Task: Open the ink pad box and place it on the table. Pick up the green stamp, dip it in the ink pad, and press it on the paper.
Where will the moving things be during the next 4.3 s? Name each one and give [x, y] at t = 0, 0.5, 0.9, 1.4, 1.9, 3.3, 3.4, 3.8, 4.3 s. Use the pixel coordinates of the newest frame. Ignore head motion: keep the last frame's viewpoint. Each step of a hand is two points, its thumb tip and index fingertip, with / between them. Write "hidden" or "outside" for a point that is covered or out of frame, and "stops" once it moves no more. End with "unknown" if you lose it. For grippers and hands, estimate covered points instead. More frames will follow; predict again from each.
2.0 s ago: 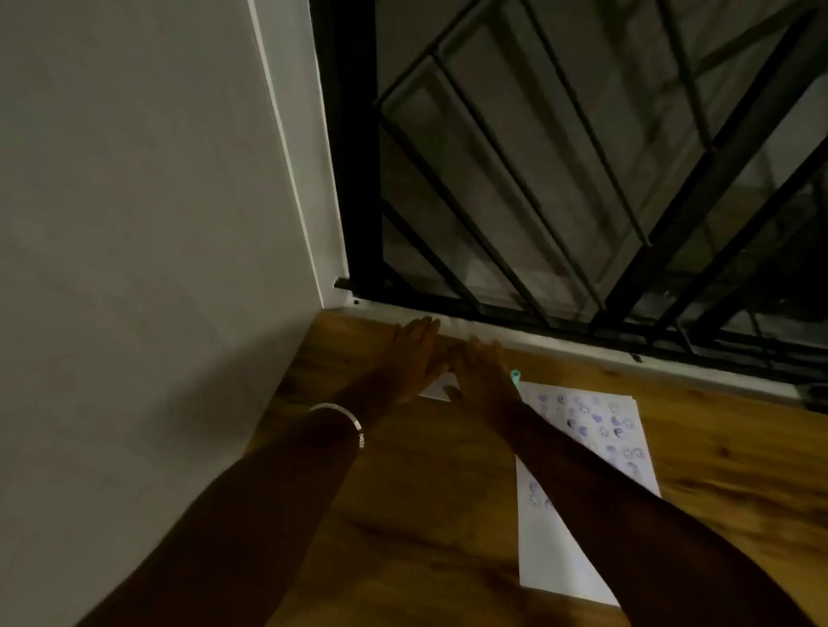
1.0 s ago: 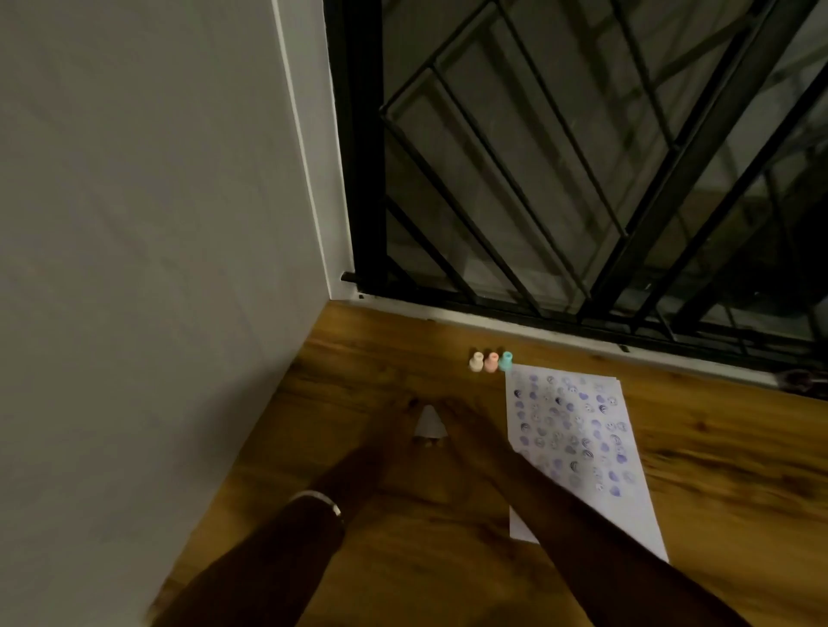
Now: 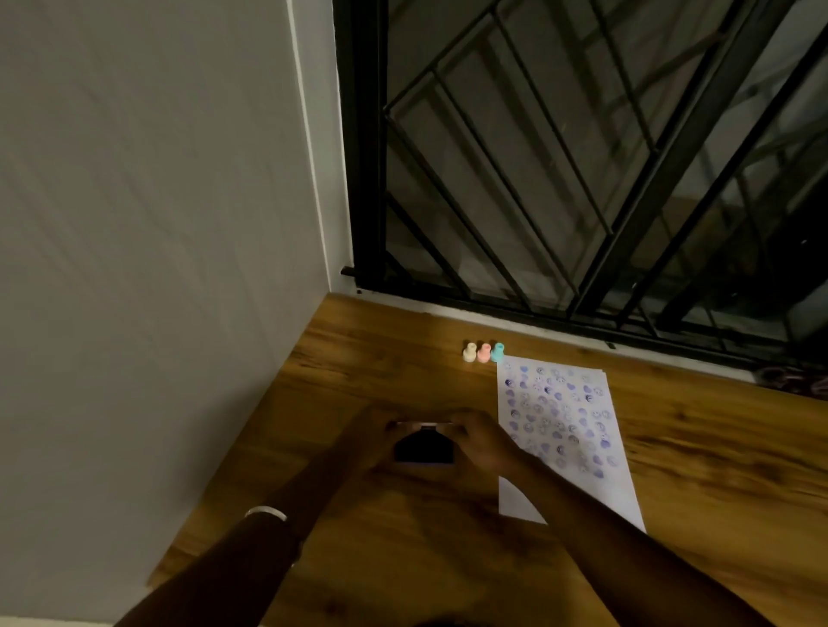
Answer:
green stamp: [498, 352] [498, 352] [498, 352] [498, 352] [498, 354] [425, 440] [427, 441] [426, 441] [440, 430]
left hand: [416, 423]/[415, 423] [401, 409]/[398, 412] [402, 410]/[396, 399] [416, 379]/[416, 392] [446, 360]/[451, 360] [414, 458]/[393, 422] stops
right hand: [440, 425]/[435, 433] [450, 412]/[445, 402] [452, 416]/[445, 407] [494, 351]/[498, 359] [505, 354]/[498, 346] [422, 447]/[422, 435] [421, 444]/[421, 433] [421, 440]/[422, 431] [438, 431]/[438, 424]

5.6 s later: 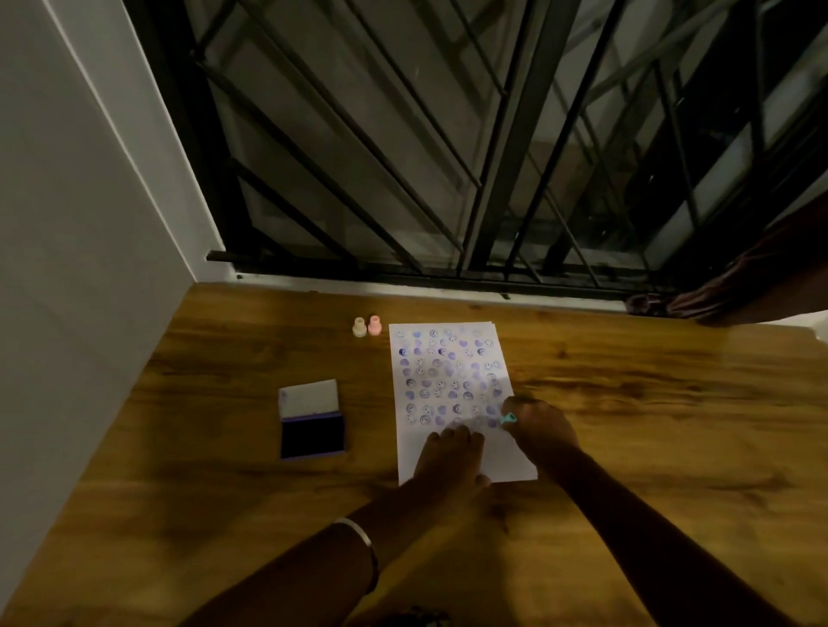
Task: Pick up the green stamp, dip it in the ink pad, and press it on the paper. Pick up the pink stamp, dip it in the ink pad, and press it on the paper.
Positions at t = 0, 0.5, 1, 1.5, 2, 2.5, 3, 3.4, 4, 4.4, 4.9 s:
green stamp: [507, 419] [509, 418] [474, 415] [360, 409] [337, 408] [342, 401] [337, 400] [337, 402] [343, 356] [336, 328] [337, 325]
left hand: [486, 473]/[476, 431] [487, 473]/[477, 431] [458, 437]/[456, 414] [349, 405]/[362, 414] [326, 402]/[339, 405] [334, 398]/[334, 402] [329, 391]/[334, 395] [328, 393]/[336, 398] [283, 383]/[282, 379] [294, 390]/[268, 377] [301, 391]/[266, 374]
right hand: [497, 423]/[506, 411] [496, 420]/[506, 410] [464, 412]/[473, 409] [363, 405]/[359, 408] [335, 409]/[329, 405] [343, 400]/[333, 392] [337, 398]/[330, 388] [335, 400]/[331, 399] [344, 360]/[339, 346] [338, 335]/[332, 320] [337, 333]/[334, 312]

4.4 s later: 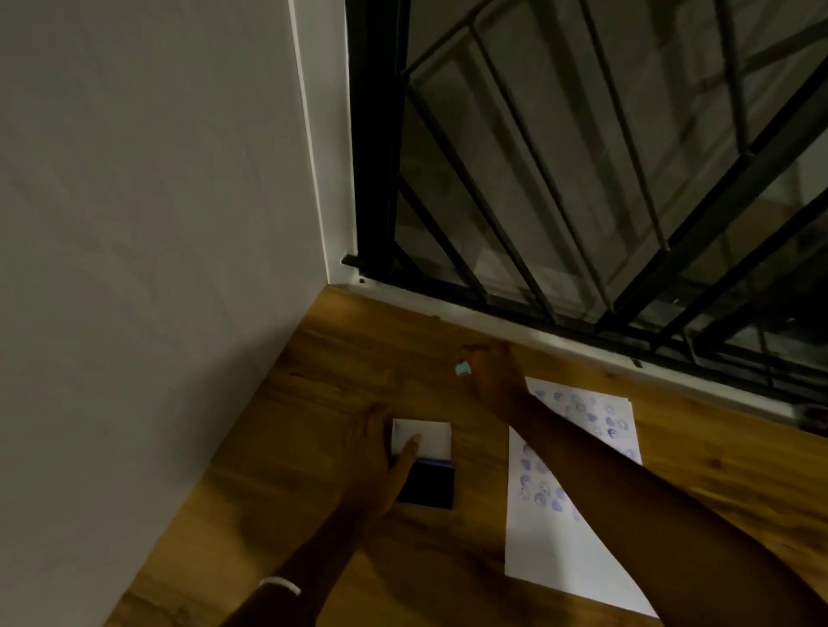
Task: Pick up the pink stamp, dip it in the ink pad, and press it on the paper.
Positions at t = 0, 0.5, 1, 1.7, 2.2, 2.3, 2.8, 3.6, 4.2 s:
pink stamp: [498, 373] [497, 373] [497, 373] [468, 413] [419, 474] [421, 474] [423, 480] [479, 469] [524, 507]
left hand: [418, 435]/[390, 409] [424, 437]/[389, 405] [421, 437]/[389, 405] [412, 443]/[408, 424] [431, 482]/[430, 474] [426, 487]/[427, 481] [378, 467]/[377, 475] [387, 460]/[396, 463] [523, 563]/[514, 528]
right hand: [463, 378]/[459, 359] [459, 372]/[458, 348] [492, 379]/[497, 363] [463, 411]/[464, 423] [411, 474]/[415, 477] [419, 475]/[419, 479] [419, 484]/[420, 479] [478, 471]/[476, 470] [521, 510]/[522, 501]

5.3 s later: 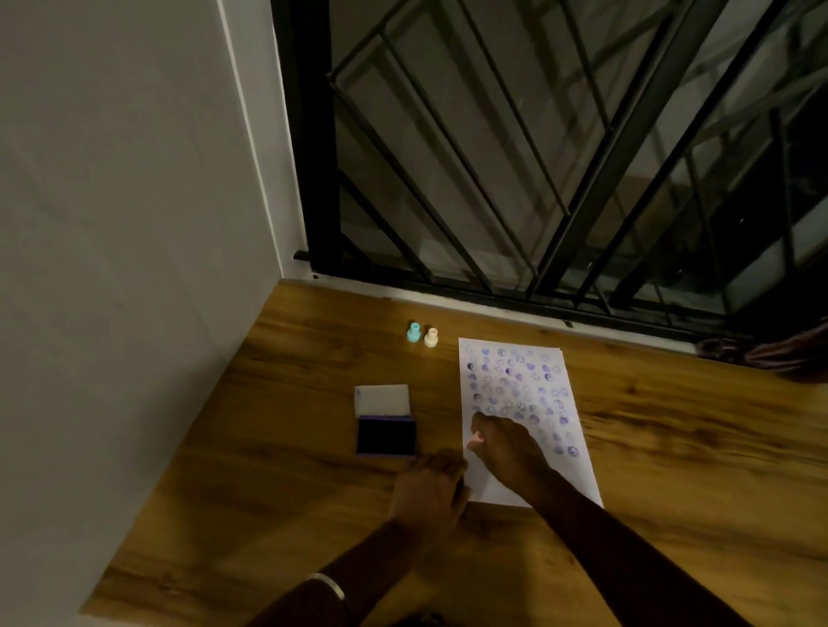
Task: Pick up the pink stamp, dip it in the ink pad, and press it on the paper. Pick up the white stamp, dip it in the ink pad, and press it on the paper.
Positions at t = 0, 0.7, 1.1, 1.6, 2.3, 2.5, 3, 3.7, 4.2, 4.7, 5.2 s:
pink stamp: [475, 440] [426, 408] [401, 418] [395, 408] [451, 357] [453, 343] stops
white stamp: [431, 337] [431, 337] [431, 337] [431, 337] [431, 337] [431, 337] [431, 337] [416, 362] [378, 429] [365, 441] [383, 433]
left hand: [471, 485]/[466, 463] [411, 393]/[426, 399] [390, 397]/[406, 400] [388, 383]/[404, 390] [371, 391]/[351, 378] [379, 396]/[353, 376] [381, 397]/[355, 376] [381, 404]/[355, 378] [384, 441]/[383, 418] [370, 448]/[369, 428] [346, 438]/[346, 442]
right hand: [468, 441]/[471, 423] [426, 405]/[420, 404] [399, 427]/[391, 410] [395, 415]/[386, 398] [449, 353]/[446, 352] [450, 344]/[449, 338] [439, 346]/[442, 335] [423, 360]/[424, 359] [371, 432]/[375, 430] [363, 435]/[358, 433] [381, 427]/[382, 425]

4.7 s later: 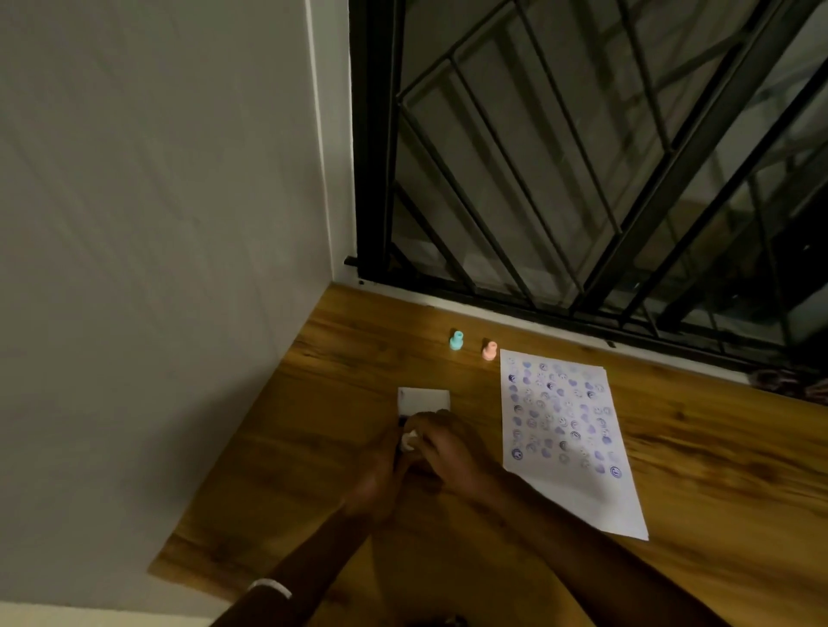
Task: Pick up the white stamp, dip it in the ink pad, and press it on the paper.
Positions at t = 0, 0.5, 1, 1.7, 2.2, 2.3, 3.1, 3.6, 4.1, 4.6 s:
white stamp: [410, 441] [426, 435] [424, 436] [425, 437] [488, 428] [515, 434] [538, 458] [542, 450] [484, 425] hidden
left hand: [415, 448]/[414, 429] [392, 436]/[391, 440] [422, 450]/[402, 430] [421, 451]/[401, 429] [439, 449]/[429, 439] [476, 460]/[466, 442] [532, 501]/[503, 452] [529, 495]/[504, 453] [463, 427]/[477, 435] [439, 404]/[444, 416]
right hand: [410, 434]/[404, 432] [426, 429]/[426, 427] [424, 431]/[424, 423] [423, 432]/[420, 423] [485, 424]/[485, 425] [511, 434]/[508, 432] [530, 455]/[533, 453] [531, 449]/[535, 444] [484, 421]/[479, 426] [440, 435]/[440, 418]

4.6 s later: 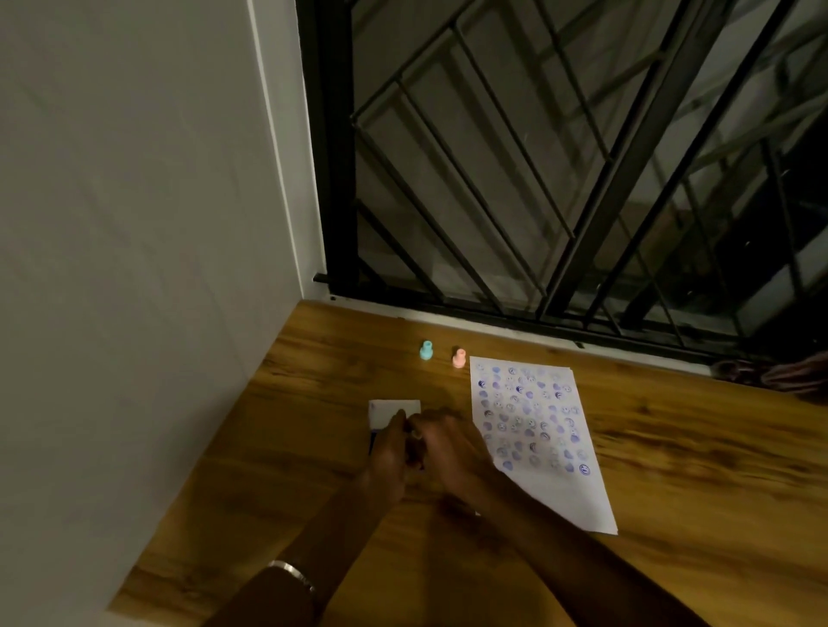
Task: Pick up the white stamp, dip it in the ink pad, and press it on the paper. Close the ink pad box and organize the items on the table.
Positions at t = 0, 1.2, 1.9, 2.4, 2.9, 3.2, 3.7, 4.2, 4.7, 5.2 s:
ink pad box with white lid: [392, 418] [392, 418] [392, 418] [392, 418] [400, 434] [405, 438] [403, 460] [403, 466] [405, 478] [406, 473]
white stamp: hidden [449, 380] [444, 356] stops
left hand: [406, 414]/[413, 426] [365, 399]/[359, 396] [387, 407]/[363, 391] [379, 407]/[363, 393] [387, 407]/[376, 389] [377, 418]/[371, 396] [377, 461]/[389, 445] [399, 479]/[392, 448] [399, 490]/[400, 445] [398, 484]/[400, 439]
right hand: [406, 444]/[406, 428] [449, 376]/[445, 370] [439, 359]/[439, 340] [429, 393]/[424, 377] [412, 423]/[420, 397] [432, 419]/[434, 396] [428, 458]/[416, 445] [414, 482]/[417, 462] [409, 508]/[412, 464] [414, 498]/[418, 455]

